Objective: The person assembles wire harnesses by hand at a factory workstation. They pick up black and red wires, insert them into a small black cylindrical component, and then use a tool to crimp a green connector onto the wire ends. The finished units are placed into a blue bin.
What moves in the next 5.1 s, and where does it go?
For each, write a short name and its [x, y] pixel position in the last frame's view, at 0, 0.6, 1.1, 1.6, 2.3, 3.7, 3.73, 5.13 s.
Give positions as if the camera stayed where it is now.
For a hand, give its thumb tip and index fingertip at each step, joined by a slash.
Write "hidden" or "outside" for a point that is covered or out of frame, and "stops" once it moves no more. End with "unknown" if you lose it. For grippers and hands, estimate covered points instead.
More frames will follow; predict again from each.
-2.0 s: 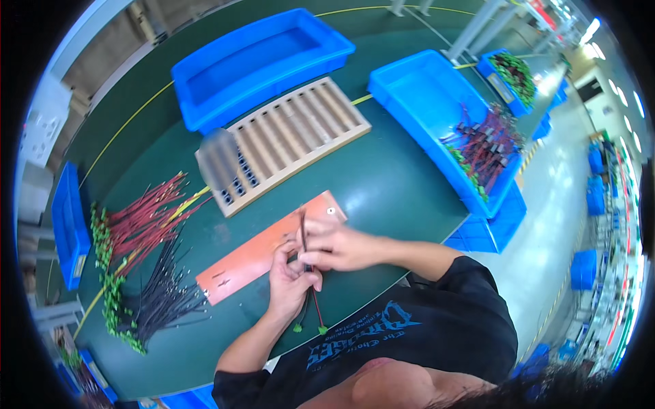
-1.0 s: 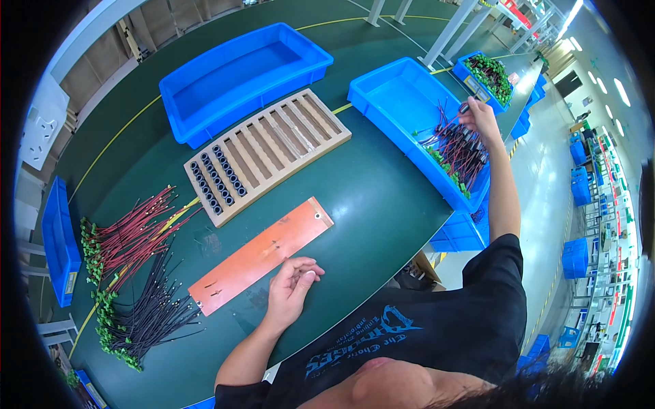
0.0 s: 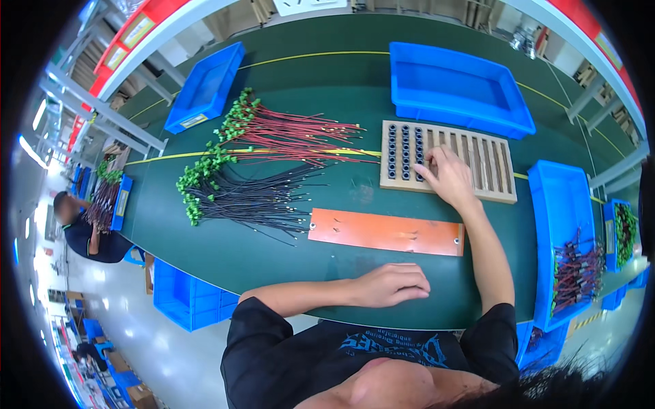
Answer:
black cylindrical ferrite core: [420, 178] [420, 178] [420, 178] [420, 178] [458, 194] [428, 232] stops
red wire with green connector: hidden hidden hidden hidden [160, 137] [402, 227] [402, 227] [400, 240]
black wire with green connector: hidden hidden hidden hidden [152, 143] [330, 214] [329, 215] [356, 228]
left hand: [422, 291]/[423, 287] [278, 157]/[283, 147] [271, 159]/[275, 152] [234, 137]/[236, 128] [132, 131]/[134, 124] [410, 229]/[414, 222] [409, 228]/[414, 221] [402, 244]/[411, 205]
right hand: [420, 165]/[433, 161] [423, 171]/[434, 171] [414, 194]/[426, 171] [449, 191]/[460, 179] [448, 190]/[457, 186] [421, 239]/[424, 214] [420, 240]/[423, 214] [429, 229]/[414, 214]

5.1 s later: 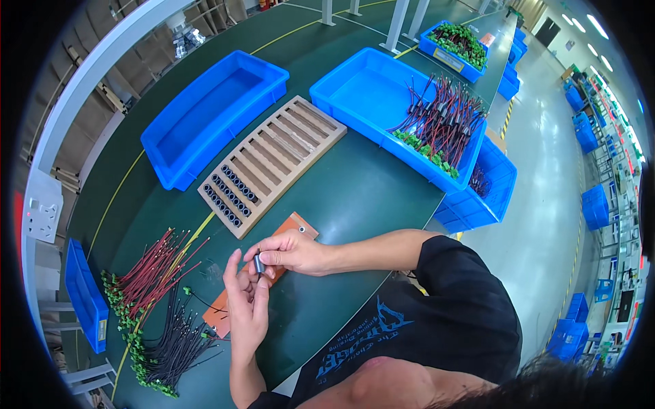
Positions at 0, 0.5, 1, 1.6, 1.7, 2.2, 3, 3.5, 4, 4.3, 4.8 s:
black cylindrical ferrite core: [259, 264] [255, 270] [256, 238] [252, 279] [251, 281] [246, 289] [242, 287] [242, 297] [242, 293] [241, 290] [242, 287]
red wire with green connector: [257, 281] [262, 231] [261, 227] [266, 243] [267, 238] [259, 243] [251, 245] [267, 254] [267, 273] [265, 267] [262, 264]
black wire with green connector: [220, 309] [259, 236] [259, 229] [263, 258] [263, 260] [255, 268] [249, 264] [258, 272] [259, 264] [254, 261] [253, 260]
left hand: [261, 282]/[236, 251] [248, 288]/[249, 288] [233, 309]/[235, 305] [229, 321]/[224, 310] [227, 321]/[223, 311] [220, 320]/[213, 310] [220, 320]/[214, 311] [219, 318]/[214, 311] [219, 317]/[215, 308] [222, 316]/[214, 309] [236, 327]/[225, 320]
right hand: [264, 253]/[246, 254] [259, 251]/[246, 257] [257, 241]/[241, 248] [251, 281]/[239, 280] [251, 282]/[238, 281] [245, 288]/[236, 290] [240, 286]/[233, 289] [244, 302]/[232, 299] [244, 298]/[236, 296] [241, 294]/[238, 292] [241, 291]/[236, 289]

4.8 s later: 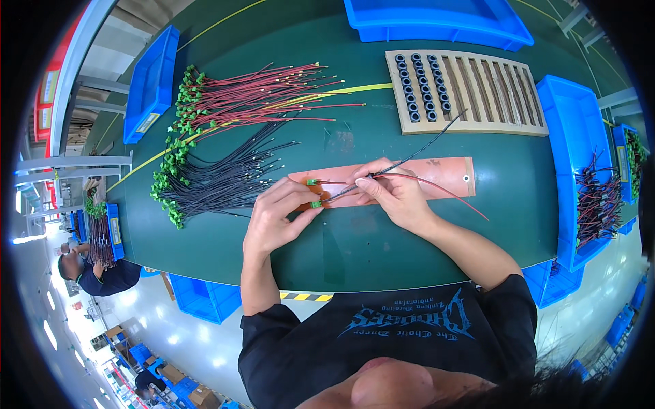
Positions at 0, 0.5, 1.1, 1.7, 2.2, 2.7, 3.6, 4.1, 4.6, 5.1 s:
black cylindrical ferrite core: [364, 180] [361, 182] [363, 178] [359, 176] [365, 182] [395, 166] [397, 161] [397, 162] [402, 162] [403, 162]
red wire with green connector: [406, 176] [402, 179] [404, 176] [324, 149] [367, 158] [386, 142] [391, 144] [392, 146] [402, 158] [402, 159]
black wire with green connector: [399, 164] [394, 172] [402, 174] [328, 152] [367, 160] [381, 144] [388, 147] [389, 148] [401, 157] [404, 157]
left hand: [319, 211]/[315, 197] [313, 199]/[313, 187] [320, 199]/[322, 182] [270, 140]/[273, 113] [350, 159]/[354, 150] [354, 155]/[355, 147] [372, 165]/[367, 159] [371, 166]/[368, 165] [382, 177]/[379, 176] [381, 179]/[383, 176]
right hand: [361, 183]/[356, 176] [358, 186]/[355, 181] [358, 184]/[351, 177] [352, 180]/[352, 176] [358, 187]/[354, 179] [400, 164]/[400, 158] [408, 157]/[406, 154] [407, 158]/[406, 155] [409, 157]/[409, 153] [409, 155]/[414, 152]

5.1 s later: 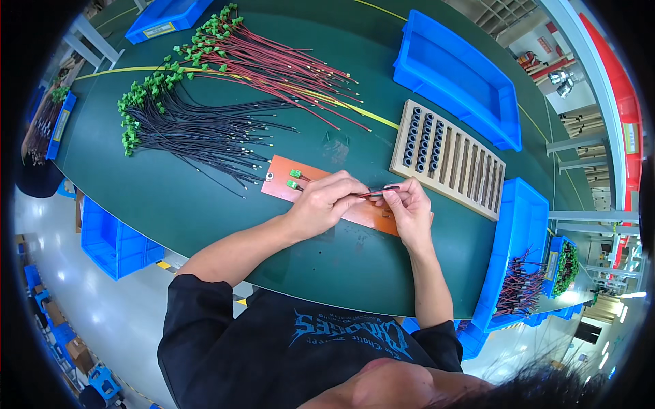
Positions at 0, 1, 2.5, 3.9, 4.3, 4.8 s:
black cylindrical ferrite core: [378, 193] [373, 192] [368, 196] [366, 206] [363, 204] [360, 210]
red wire with green connector: [381, 190] [379, 187] [375, 195] [369, 203] [365, 200] [364, 201]
black wire with green connector: [383, 189] [379, 185] [375, 193] [365, 208] [359, 207] [355, 217]
left hand: [357, 199]/[360, 197] [360, 197]/[353, 195] [362, 203]/[350, 202] [361, 212]/[365, 207] [350, 200]/[351, 196] [346, 215]/[349, 207]
right hand: [386, 189]/[390, 190] [382, 200]/[382, 189] [383, 201]/[382, 183] [389, 204]/[389, 201] [381, 204]/[381, 200] [376, 206]/[379, 203]

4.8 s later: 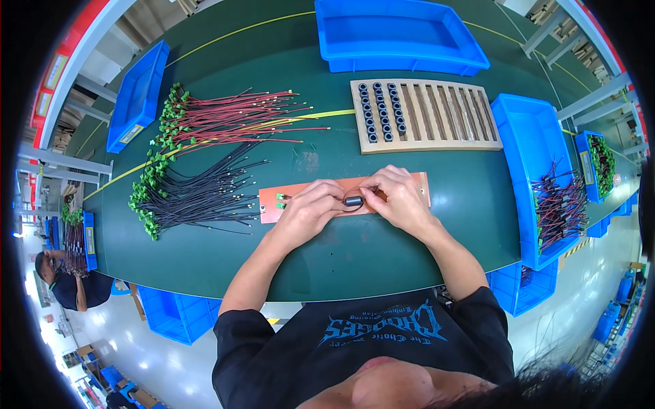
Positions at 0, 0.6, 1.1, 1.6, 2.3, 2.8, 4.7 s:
black cylindrical ferrite core: [353, 201] [350, 190] [352, 197] [368, 188] [365, 187] [364, 188] [354, 200]
red wire with green connector: [353, 192] [356, 187] [360, 191] [375, 183] [375, 185] [374, 185] [361, 196]
black wire with green connector: [351, 210] [348, 199] [353, 203] [355, 205] [357, 205] [371, 187] [358, 200]
left hand: [343, 212]/[341, 204] [355, 198]/[357, 183] [355, 200]/[357, 184] [368, 188]/[369, 187] [369, 187]/[370, 188] [370, 189]/[368, 190] [353, 206]/[352, 193]
right hand: [367, 192]/[369, 188] [380, 182]/[375, 181] [395, 175]/[383, 176] [389, 182]/[380, 176] [388, 182]/[378, 175] [390, 177]/[380, 179] [389, 188]/[398, 190]

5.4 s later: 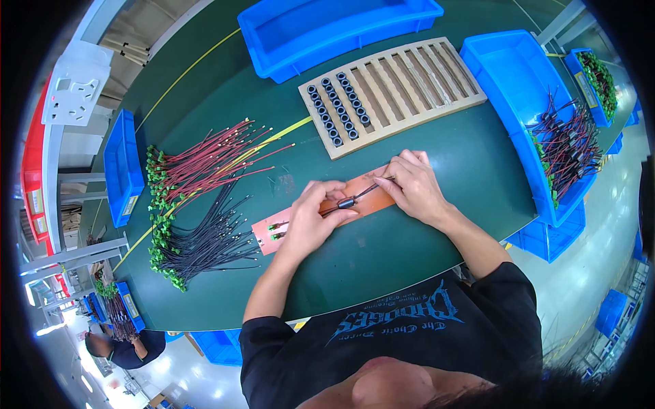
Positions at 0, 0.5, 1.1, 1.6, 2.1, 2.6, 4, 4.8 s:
black cylindrical ferrite core: [346, 203] [344, 203] [343, 204] [341, 205] [333, 200] [325, 200] [321, 213] [358, 229]
red wire with green connector: [350, 199] [335, 207] [334, 207] [333, 206] [344, 191] [340, 187] [318, 193] [357, 212]
black wire with green connector: [347, 207] [334, 210] [333, 210] [332, 211] [345, 194] [336, 193] [318, 196] [357, 215]
left hand: [348, 206]/[344, 186] [379, 192]/[372, 193] [383, 184]/[375, 189] [373, 188]/[370, 186] [335, 210]/[340, 193] [325, 205]/[332, 184] [310, 210]/[336, 194] [346, 218]/[374, 220]
right hand: [380, 182]/[389, 181] [381, 185]/[391, 184] [385, 177]/[394, 177] [382, 178]/[390, 179] [373, 172]/[383, 172] [368, 158]/[371, 161] [309, 134]/[295, 132] [354, 190]/[352, 192]

